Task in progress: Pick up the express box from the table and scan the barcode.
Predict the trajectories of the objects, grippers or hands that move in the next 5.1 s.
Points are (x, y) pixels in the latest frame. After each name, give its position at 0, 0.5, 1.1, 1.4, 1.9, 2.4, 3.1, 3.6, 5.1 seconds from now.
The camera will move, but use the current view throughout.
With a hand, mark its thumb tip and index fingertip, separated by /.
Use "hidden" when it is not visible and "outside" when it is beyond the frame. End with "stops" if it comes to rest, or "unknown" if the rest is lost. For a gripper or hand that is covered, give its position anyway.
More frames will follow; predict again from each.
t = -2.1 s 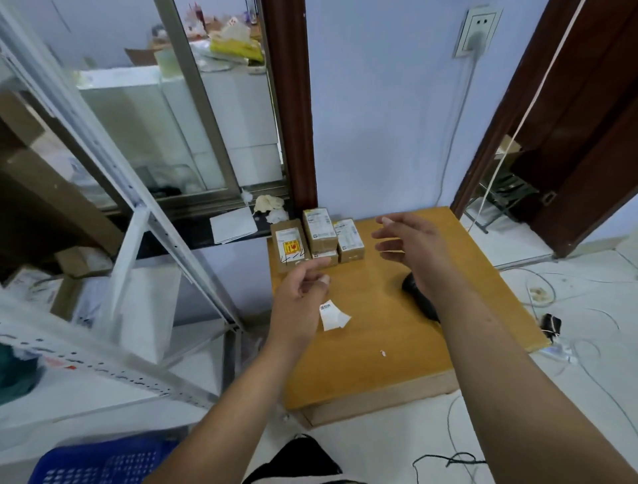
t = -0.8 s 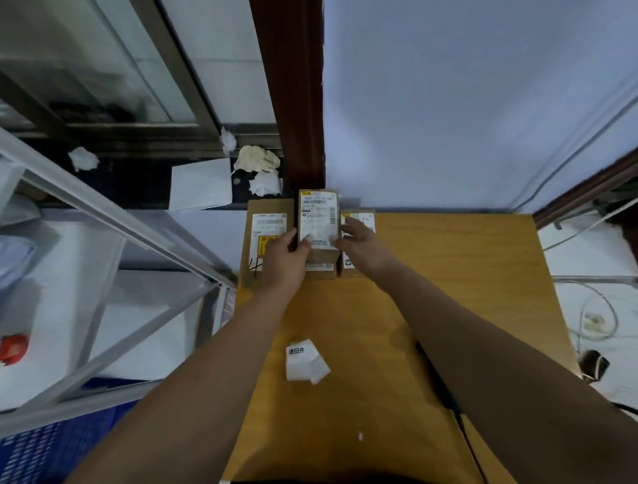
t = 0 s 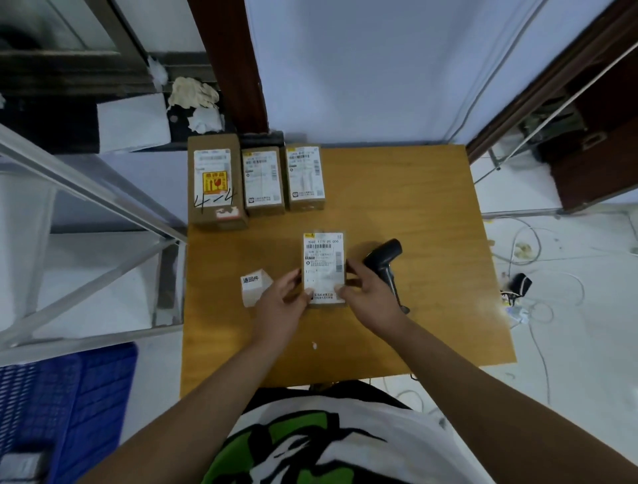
small cardboard express box with white label: (324, 267) (333, 278) (333, 278) (333, 279) (331, 280) (332, 289) (332, 289) (332, 289) (333, 274)
black handheld barcode scanner: (384, 265) (383, 263) (364, 266) (360, 263) (360, 265) (379, 259) stops
white strip of label stickers: (255, 287) (255, 287) (255, 287) (255, 287) (255, 287) (262, 287) (309, 276) (275, 281) (243, 315)
small white sticker with black characters: hidden hidden hidden hidden hidden hidden (309, 269) (271, 278) (332, 288)
left hand: (311, 290)/(298, 267) (331, 301)/(308, 280) (331, 301)/(312, 289) (331, 301)/(312, 291) (329, 298)/(304, 291) (257, 283)/(232, 287) (309, 277)/(305, 259) (268, 288)/(264, 274) (324, 284)/(304, 279)
right hand: (338, 284)/(340, 258) (374, 282)/(398, 267) (363, 271)/(357, 285) (359, 269)/(354, 283) (359, 273)/(355, 282) (369, 286)/(386, 270) (324, 252)/(315, 276) (276, 265)/(276, 273) (336, 287)/(356, 295)

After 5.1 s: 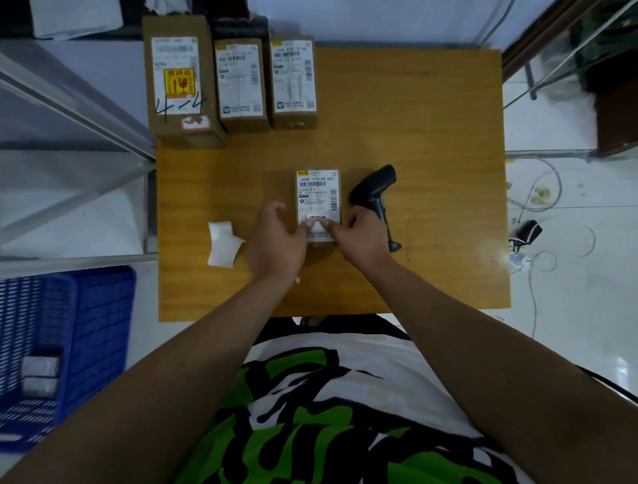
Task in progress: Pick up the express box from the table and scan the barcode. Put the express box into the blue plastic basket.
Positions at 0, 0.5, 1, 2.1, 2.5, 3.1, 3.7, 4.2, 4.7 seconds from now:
small cardboard express box with white label: (318, 204) (284, 197) outside outside outside (6, 360) (45, 344) stops
small white sticker with black characters: (318, 220) (288, 215) outside outside outside (7, 365) (43, 349) hidden hidden
left hand: (309, 215)/(286, 208) (276, 223)/(263, 210) outside outside outside (26, 368)/(2, 372) (50, 356)/(33, 360) outside outside
right hand: (323, 219)/(345, 229) (284, 225)/(303, 184) outside outside outside (6, 361)/(3, 355) (47, 346)/(44, 340) outside outside

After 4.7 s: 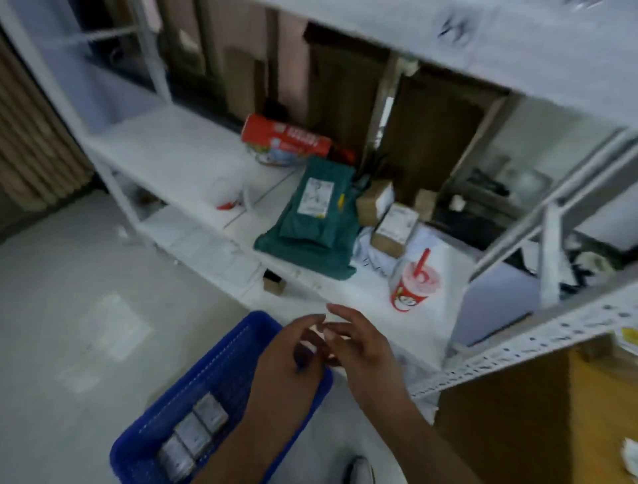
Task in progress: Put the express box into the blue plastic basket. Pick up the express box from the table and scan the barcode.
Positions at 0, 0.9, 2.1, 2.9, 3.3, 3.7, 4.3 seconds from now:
left hand: (317, 352)/(327, 325) outside outside outside outside outside outside
right hand: (326, 331)/(322, 309) outside outside outside outside outside outside

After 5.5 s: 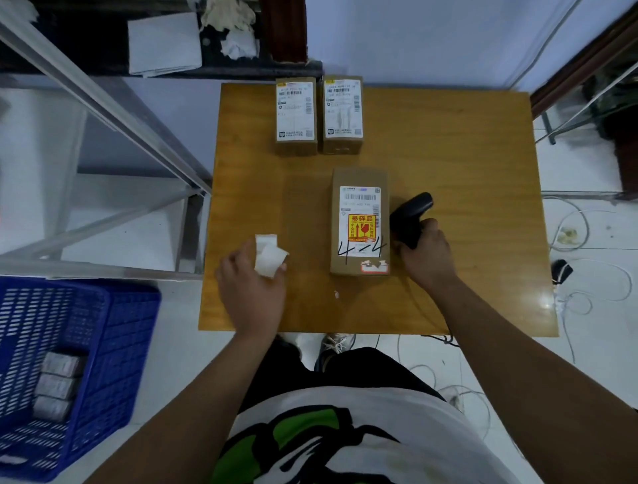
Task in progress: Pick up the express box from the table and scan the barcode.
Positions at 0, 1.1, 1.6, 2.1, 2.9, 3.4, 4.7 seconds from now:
larger cardboard box with yellow fragile sticker: (360, 222) (360, 222) (360, 222) (360, 222) (360, 222) (360, 222) outside
white strip of label stickers: (268, 255) (337, 186) (326, 215) (273, 236) (262, 234) stops
small white sticker with black characters: hidden hidden hidden (259, 226) (364, 235) (364, 238) (48, 357)
left hand: (284, 266)/(250, 244) (314, 179)/(303, 169) (287, 193)/(297, 193) (244, 196)/(265, 205) (361, 235)/(359, 226) (358, 234)/(362, 226) (14, 403)/outside
right hand: (399, 245)/(417, 233) (369, 230)/(358, 218) (340, 237)/(317, 209) (266, 243)/(275, 231) (371, 239)/(374, 240) (371, 237)/(374, 243) (89, 362)/(63, 300)

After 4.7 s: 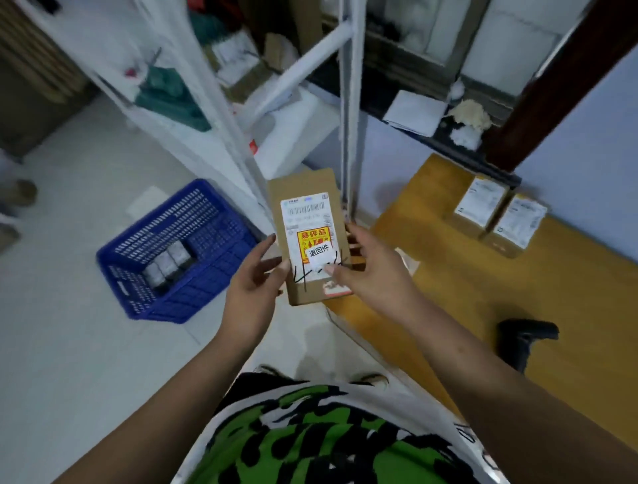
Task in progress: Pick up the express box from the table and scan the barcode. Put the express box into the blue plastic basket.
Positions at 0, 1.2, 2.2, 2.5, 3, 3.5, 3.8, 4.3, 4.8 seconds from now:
larger cardboard box with yellow fragile sticker: (311, 237) (73, 221) (187, 235) (195, 243) stops
small white sticker with black characters: (319, 250) (69, 224) (189, 236) (196, 244) (179, 233) hidden hidden hidden hidden
left hand: (284, 260)/(273, 234) (63, 248)/(57, 246) (186, 245)/(181, 243) (196, 253)/(191, 249) (176, 234)/(173, 230) (117, 159)/(120, 150) (82, 132)/(78, 117) (204, 212)/(213, 204) (371, 268)/(390, 264)
right hand: (325, 267)/(332, 229) (71, 202)/(80, 213) (187, 227)/(193, 232) (198, 238)/(201, 241) (179, 225)/(190, 218) (118, 145)/(126, 143) (96, 129)/(104, 124) (244, 224)/(258, 211) (490, 318)/(497, 300)

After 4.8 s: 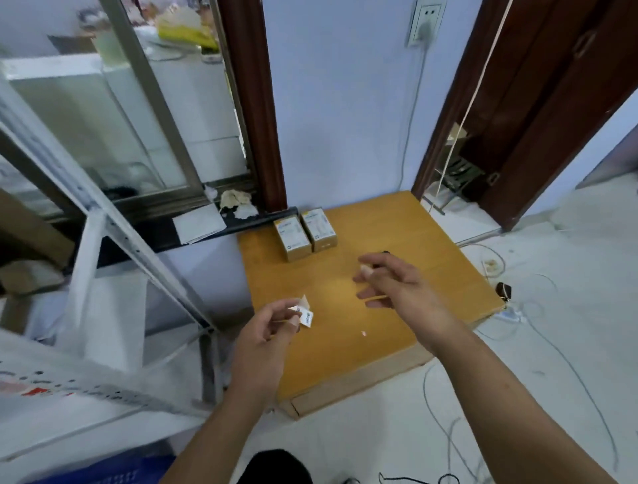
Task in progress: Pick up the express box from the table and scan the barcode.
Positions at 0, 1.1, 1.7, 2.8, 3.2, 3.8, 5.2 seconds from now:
small cardboard express box with white label: (319, 228) (321, 221) (333, 250) (362, 289) (362, 287) (363, 288) (382, 269)
black handheld barcode scanner: (388, 275) (388, 275) (388, 275) (395, 263) (380, 260) (392, 252) (419, 258)
white strip of label stickers: (302, 312) (302, 312) (302, 312) (302, 312) (302, 312) (302, 312) (378, 262)
left hand: (295, 319)/(301, 302) (328, 233)/(318, 223) (354, 276)/(338, 263) (374, 290)/(358, 294) (375, 291)/(363, 292) (372, 290)/(350, 295) (377, 265)/(376, 256)
right hand: (365, 269)/(357, 261) (335, 220)/(333, 212) (351, 253)/(344, 250) (393, 269)/(395, 270) (376, 260)/(379, 269) (388, 264)/(397, 259) (382, 226)/(376, 222)

